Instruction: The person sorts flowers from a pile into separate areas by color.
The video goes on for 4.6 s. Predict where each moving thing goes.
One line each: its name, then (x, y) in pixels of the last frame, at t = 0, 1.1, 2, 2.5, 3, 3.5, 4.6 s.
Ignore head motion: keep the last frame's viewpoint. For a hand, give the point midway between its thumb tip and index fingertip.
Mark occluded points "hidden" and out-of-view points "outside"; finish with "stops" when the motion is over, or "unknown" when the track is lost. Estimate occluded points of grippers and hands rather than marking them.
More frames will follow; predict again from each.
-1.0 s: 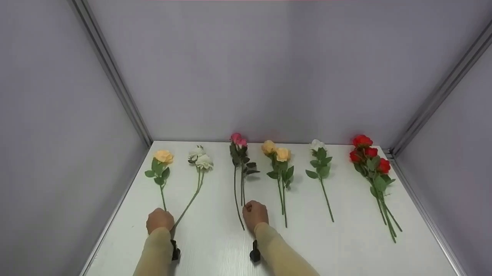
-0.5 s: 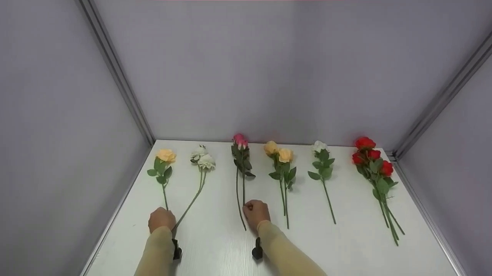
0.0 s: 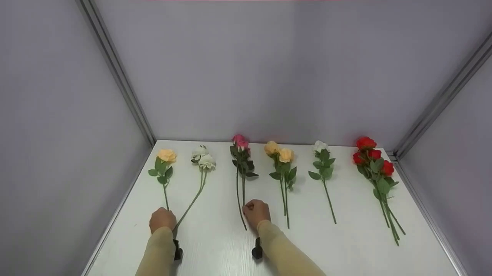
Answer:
peach-yellow rose: (163, 176) (170, 164) (248, 149) (282, 158) (285, 154) (287, 160) (284, 166)
left hand: (167, 215) (169, 197) (243, 198) (266, 208) (244, 203) (190, 204) (177, 210)
right hand: (242, 208) (251, 205) (253, 191) (265, 197) (279, 192) (288, 190) (284, 196)

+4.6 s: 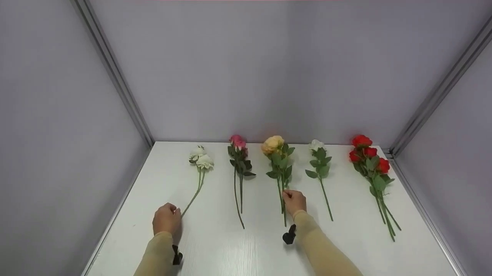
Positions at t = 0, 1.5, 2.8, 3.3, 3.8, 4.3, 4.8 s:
white flower stem with two blooms: (201, 182) (201, 181) (239, 173) (285, 176) (319, 174) (328, 173) (328, 178)
left hand: (175, 210) (180, 216) (225, 206) (268, 214) (303, 218) (325, 222) (331, 229)
right hand: (281, 195) (279, 198) (253, 191) (281, 186) (314, 182) (328, 180) (331, 189)

